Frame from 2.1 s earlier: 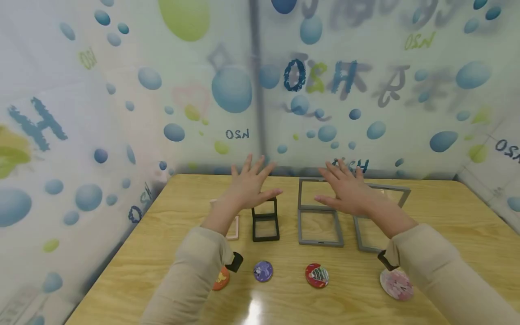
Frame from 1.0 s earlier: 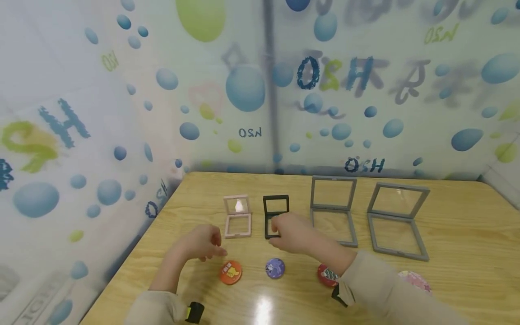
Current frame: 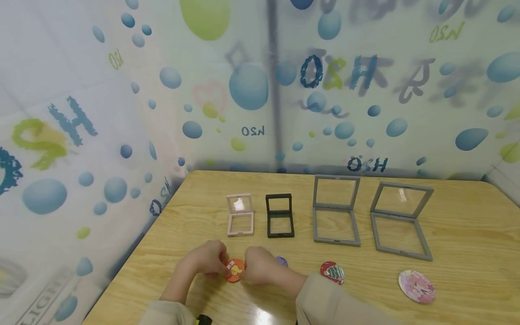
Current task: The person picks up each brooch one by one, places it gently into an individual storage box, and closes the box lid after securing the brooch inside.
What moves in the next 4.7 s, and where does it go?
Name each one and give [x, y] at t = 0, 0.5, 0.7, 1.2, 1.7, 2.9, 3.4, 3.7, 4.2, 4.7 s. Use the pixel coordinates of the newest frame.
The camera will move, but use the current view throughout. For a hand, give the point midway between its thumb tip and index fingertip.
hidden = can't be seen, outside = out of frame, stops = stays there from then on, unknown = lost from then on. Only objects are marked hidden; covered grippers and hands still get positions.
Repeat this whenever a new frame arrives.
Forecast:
orange round brooch: [234, 270] [234, 270] [234, 267] [235, 256] [238, 235] [241, 221] stops
left hand: [222, 271] [223, 271] [225, 267] [225, 252] [229, 232] [231, 218] [233, 220] [233, 220] [230, 220] [219, 198]
right hand: [242, 275] [241, 275] [242, 273] [239, 264] [240, 239] [244, 222] [243, 224] [242, 226] [241, 233] [244, 235]

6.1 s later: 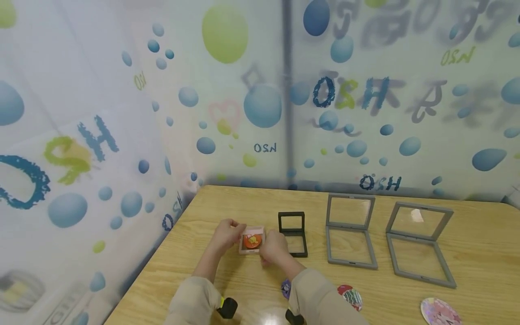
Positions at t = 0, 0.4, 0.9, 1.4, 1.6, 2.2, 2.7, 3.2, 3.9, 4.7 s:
left hand: [239, 227] [241, 231] [242, 236] [242, 238] [244, 235] [245, 236] [245, 236] [244, 237] [260, 252] [279, 287]
right hand: [261, 251] [261, 252] [260, 253] [258, 252] [259, 252] [254, 248] [254, 249] [257, 252] [283, 263] [298, 286]

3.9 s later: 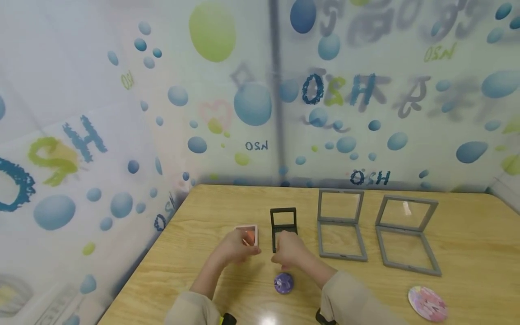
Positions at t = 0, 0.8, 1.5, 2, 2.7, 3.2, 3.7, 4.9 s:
purple round brooch: [284, 283] [284, 283] [284, 282] [284, 271] [283, 236] [284, 234] [285, 237] [285, 239]
left hand: [252, 249] [271, 283] [276, 286] [272, 270] [273, 235] [274, 233] [275, 235] [274, 237]
right hand: [275, 259] [290, 281] [287, 284] [286, 271] [283, 239] [285, 237] [288, 239] [287, 243]

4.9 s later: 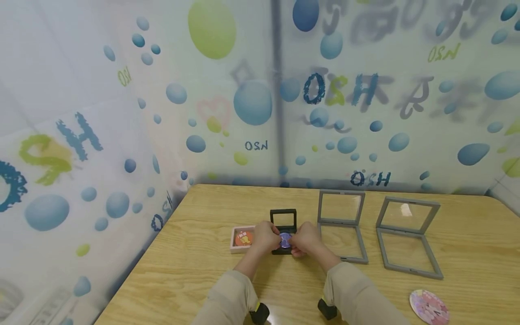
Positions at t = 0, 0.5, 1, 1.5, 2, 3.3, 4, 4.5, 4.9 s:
left hand: [274, 239] [264, 225] [263, 206] [267, 208] [268, 215] [274, 224] [276, 237] stops

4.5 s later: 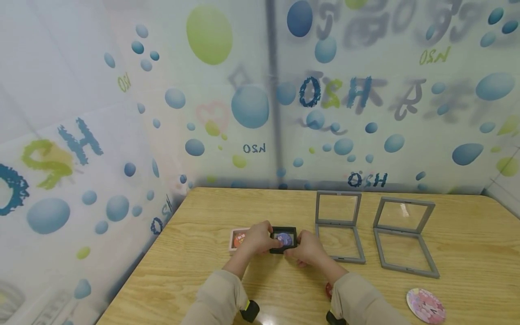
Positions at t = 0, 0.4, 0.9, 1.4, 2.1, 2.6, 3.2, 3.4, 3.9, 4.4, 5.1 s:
red Christmas tree brooch: [329, 290] [329, 290] [329, 290] [329, 290] [329, 290] [329, 290] [329, 290] [329, 290] [341, 293] stops
left hand: [273, 240] [274, 239] [276, 237] [277, 238] [277, 238] [285, 242] [321, 281] [323, 286] [330, 294] [331, 294] [329, 288]
right hand: [287, 250] [288, 252] [290, 251] [290, 252] [290, 252] [302, 253] [344, 277] [347, 284] [348, 290] [346, 292] [345, 295]

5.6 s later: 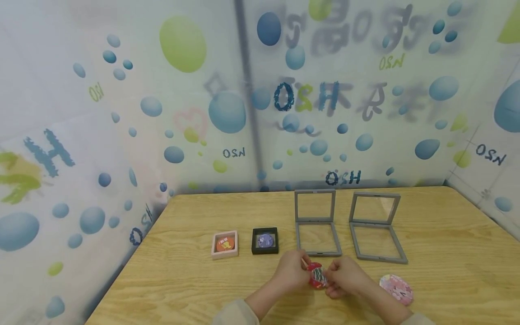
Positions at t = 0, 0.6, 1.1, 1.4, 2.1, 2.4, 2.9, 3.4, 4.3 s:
red Christmas tree brooch: [318, 275] [315, 250] [317, 236] [317, 232] [317, 235] stops
left hand: [306, 272] [306, 249] [306, 236] [305, 232] [307, 235] [307, 235] [307, 236] [296, 224] [291, 205]
right hand: [320, 278] [320, 254] [321, 238] [320, 234] [321, 238] [320, 239] [321, 240] [323, 243] [329, 250]

